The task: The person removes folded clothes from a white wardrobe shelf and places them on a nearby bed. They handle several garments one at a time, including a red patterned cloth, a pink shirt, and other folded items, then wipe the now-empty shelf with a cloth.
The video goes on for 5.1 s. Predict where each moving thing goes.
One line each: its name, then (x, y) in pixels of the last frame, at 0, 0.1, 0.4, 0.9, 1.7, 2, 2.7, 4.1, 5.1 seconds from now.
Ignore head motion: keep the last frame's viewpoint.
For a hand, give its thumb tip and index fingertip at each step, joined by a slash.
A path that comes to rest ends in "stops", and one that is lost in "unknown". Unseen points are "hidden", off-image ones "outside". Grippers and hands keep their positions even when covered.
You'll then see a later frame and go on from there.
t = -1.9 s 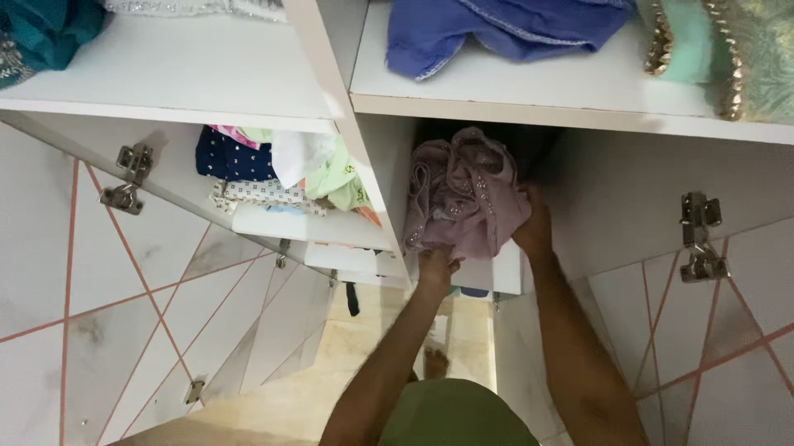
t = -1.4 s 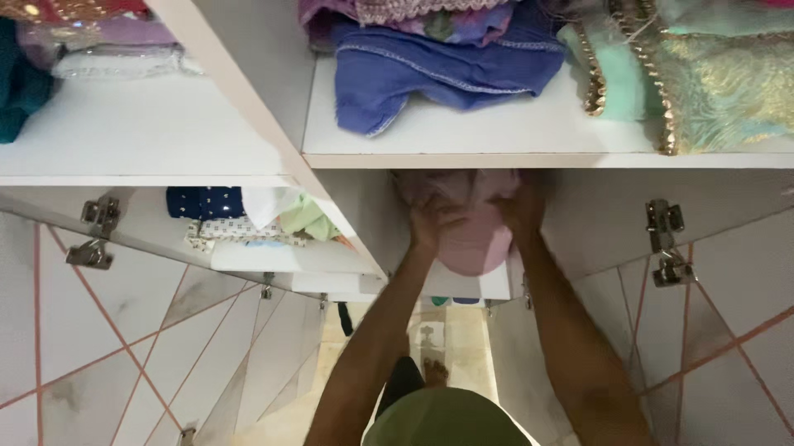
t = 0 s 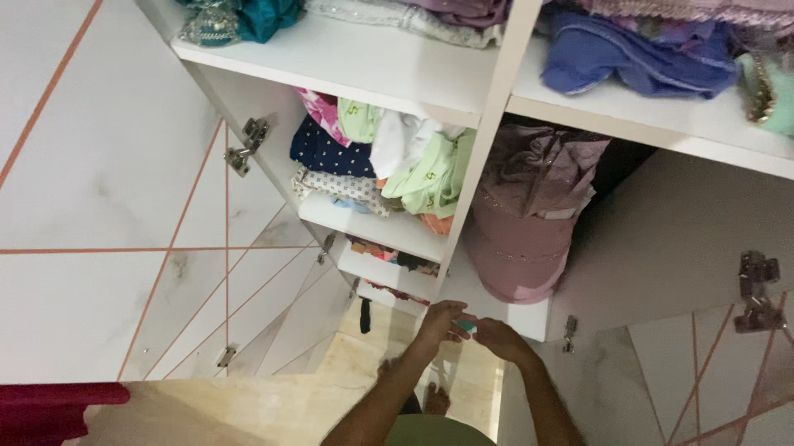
black folded garment: hidden hidden hidden hidden hidden hidden hidden (305, 140) (319, 283)
left hand: (461, 307)/(464, 306) (451, 306)/(455, 303) (394, 300)/(401, 297) (312, 299)/(321, 293) (314, 287)/(320, 279) (326, 267)/(345, 272) (344, 243)/(371, 252) (306, 197)/(318, 181) (319, 276)/(345, 281)
right hand: (475, 335)/(474, 327) (472, 330)/(470, 324) (425, 314)/(424, 307) (332, 197)/(333, 160) (322, 123)/(345, 84) (352, 97)/(367, 94) (361, 94)/(372, 73) (308, 136)/(356, 101) (313, 270)/(314, 254)

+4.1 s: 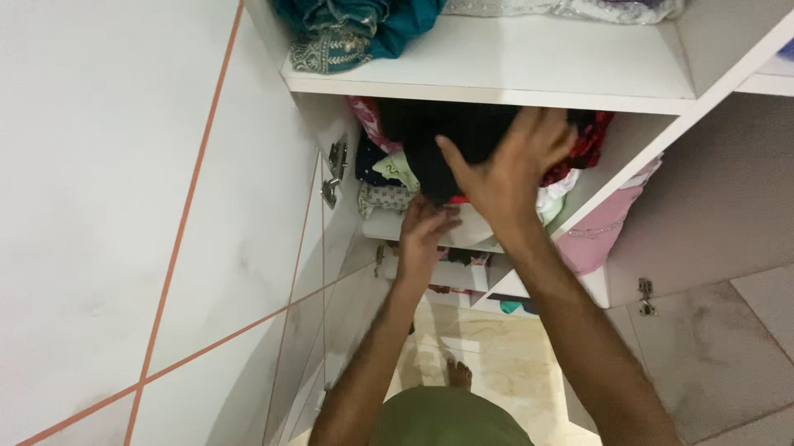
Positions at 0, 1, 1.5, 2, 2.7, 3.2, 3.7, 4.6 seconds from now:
black folded garment: (453, 149) (465, 300) (423, 329) (417, 314) (425, 249) hidden hidden (453, 177)
red and black floral cloth: (583, 142) (583, 142) (497, 141) (518, 144) (487, 165) (446, 215) (461, 217) (446, 242)
light green and white garments: (555, 196) (555, 196) (555, 196) (555, 196) (555, 196) (555, 196) (501, 190) (428, 183)
left hand: (438, 211)/(437, 189) (448, 290)/(469, 289) (417, 338)/(419, 308) (413, 318)/(417, 294) (422, 254)/(384, 232) (405, 249)/(420, 232) (426, 249)/(435, 235) (415, 270)/(414, 246)
right hand: (449, 143)/(528, 92) (476, 290)/(473, 273) (461, 210)/(465, 128) (544, 166)/(566, 152) (495, 223)/(504, 191) (473, 303)/(440, 262) (460, 235)/(505, 176) (460, 265)/(485, 215)

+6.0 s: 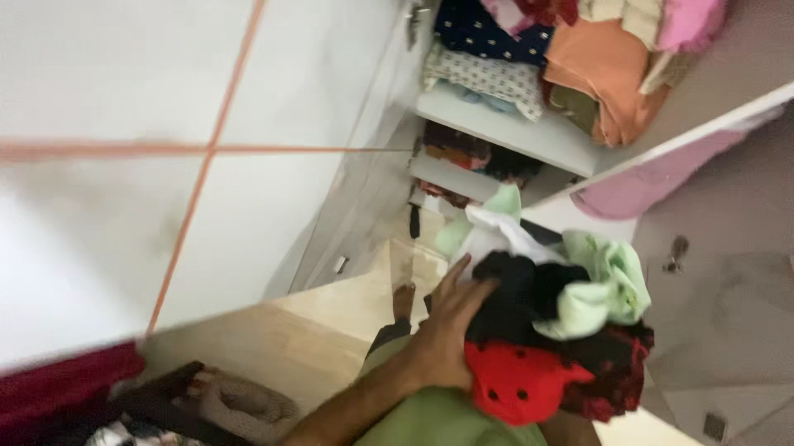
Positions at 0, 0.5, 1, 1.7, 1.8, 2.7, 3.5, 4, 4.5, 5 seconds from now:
black folded garment: (521, 295) (432, 366) outside outside outside hidden hidden hidden hidden hidden
red and black floral cloth: (558, 372) (526, 398) outside outside outside outside hidden hidden hidden hidden
light green and white garments: (583, 275) (467, 314) outside outside outside outside hidden hidden hidden hidden
stack of colourful printed cloths: (527, 12) (527, 12) (527, 12) (527, 12) (527, 12) (527, 12) (527, 12) (527, 12) (527, 12) (496, 68)
left hand: (488, 381)/(490, 282) outside/(382, 417) outside outside outside outside outside/(378, 425) (419, 418)/(418, 396) (380, 336)/(381, 316) (376, 322)/(381, 308)
right hand: (587, 295)/(568, 279) (519, 327)/(499, 313) (364, 383)/(353, 379) outside outside outside (463, 431)/(455, 419) (458, 341)/(476, 311) (403, 139)/(463, 56) (465, 34)/outside

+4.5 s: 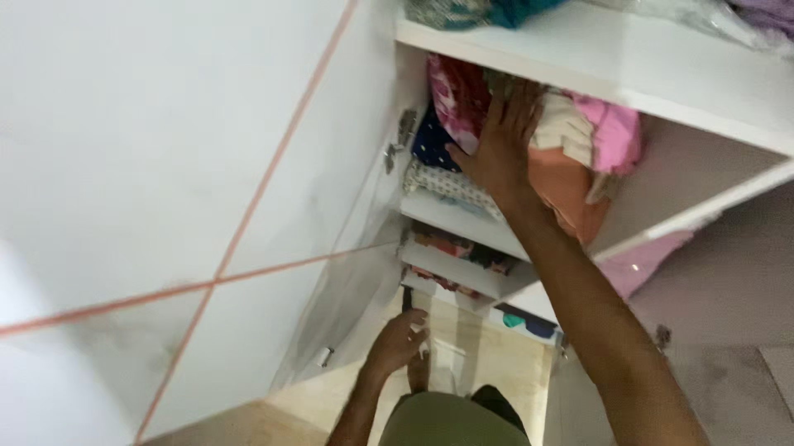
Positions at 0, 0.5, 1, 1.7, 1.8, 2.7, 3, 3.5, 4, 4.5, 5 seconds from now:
stack of colourful printed cloths: (465, 97) (500, 96) (498, 107) (462, 187) (460, 190) (465, 227) (470, 228) (469, 228) (468, 228) (469, 236) (473, 235)
pink logo shirt with cream garment: (589, 130) (589, 130) (589, 130) (589, 130) (589, 130) (589, 130) (619, 157) (553, 126) (591, 138) (600, 153) (596, 141)
left hand: (426, 331)/(423, 315) (420, 319)/(421, 308) (424, 219)/(446, 214) (430, 211)/(471, 196) (433, 211)/(475, 195) (410, 240)/(446, 223) (410, 242)/(445, 225) (416, 241)/(451, 224) (417, 241)/(452, 223) (414, 237)/(448, 217) (407, 237)/(441, 213)
right hand: (449, 150)/(501, 82) (491, 71)/(524, 25) (522, 113)/(536, 86) (465, 221)/(470, 170) (450, 183)/(465, 130) (577, 101)/(616, 85) (571, 131)/(624, 101) (528, 160)/(550, 120) (568, 160)/(601, 137) (614, 151)/(627, 145) (616, 150)/(632, 138)

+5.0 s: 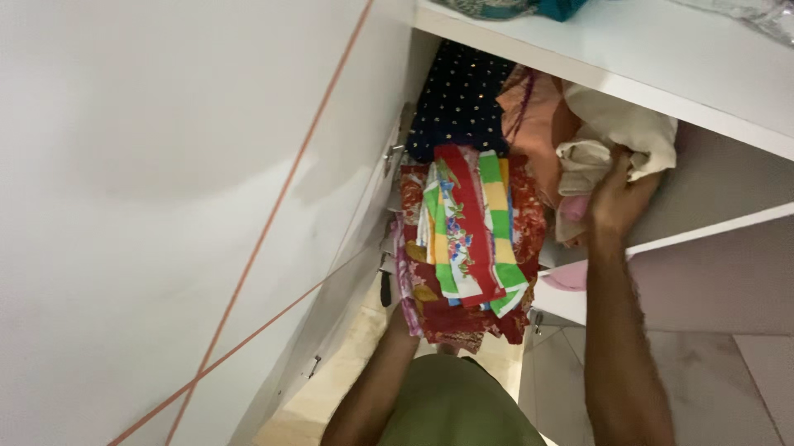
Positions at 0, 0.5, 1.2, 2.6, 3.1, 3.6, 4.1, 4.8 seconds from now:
stack of colourful printed cloths: (469, 242) (443, 317) (456, 343) (442, 360) (545, 267) hidden hidden hidden
pink logo shirt with cream garment: (608, 142) (507, 198) (493, 231) (483, 260) (486, 331) outside outside outside
left hand: (398, 245)/(434, 217) (414, 249)/(453, 220) (415, 259)/(451, 229) (412, 272)/(447, 235) (420, 333)/(448, 274) outside/(444, 415) outside outside
right hand: (626, 149)/(643, 136) (456, 282)/(464, 233) (467, 327)/(467, 249) (431, 279)/(453, 231) (423, 338)/(450, 280) outside/(447, 443) outside outside

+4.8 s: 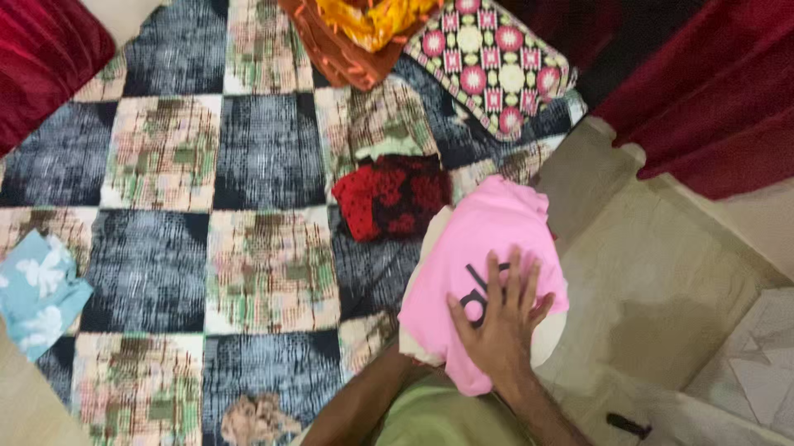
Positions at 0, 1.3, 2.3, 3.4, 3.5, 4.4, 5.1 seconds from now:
stack of colourful printed cloths: hidden (405, 184) (481, 118) hidden hidden hidden hidden
pink logo shirt with cream garment: (486, 275) (397, 106) (451, 81) hidden hidden hidden hidden
left hand: (442, 284)/(467, 270) (397, 183)/(399, 182) (475, 194)/(475, 202) (610, 433)/(599, 432) outside outside outside
right hand: (450, 297)/(492, 253) (399, 143)/(399, 119) (550, 239)/(549, 244) outside outside outside outside

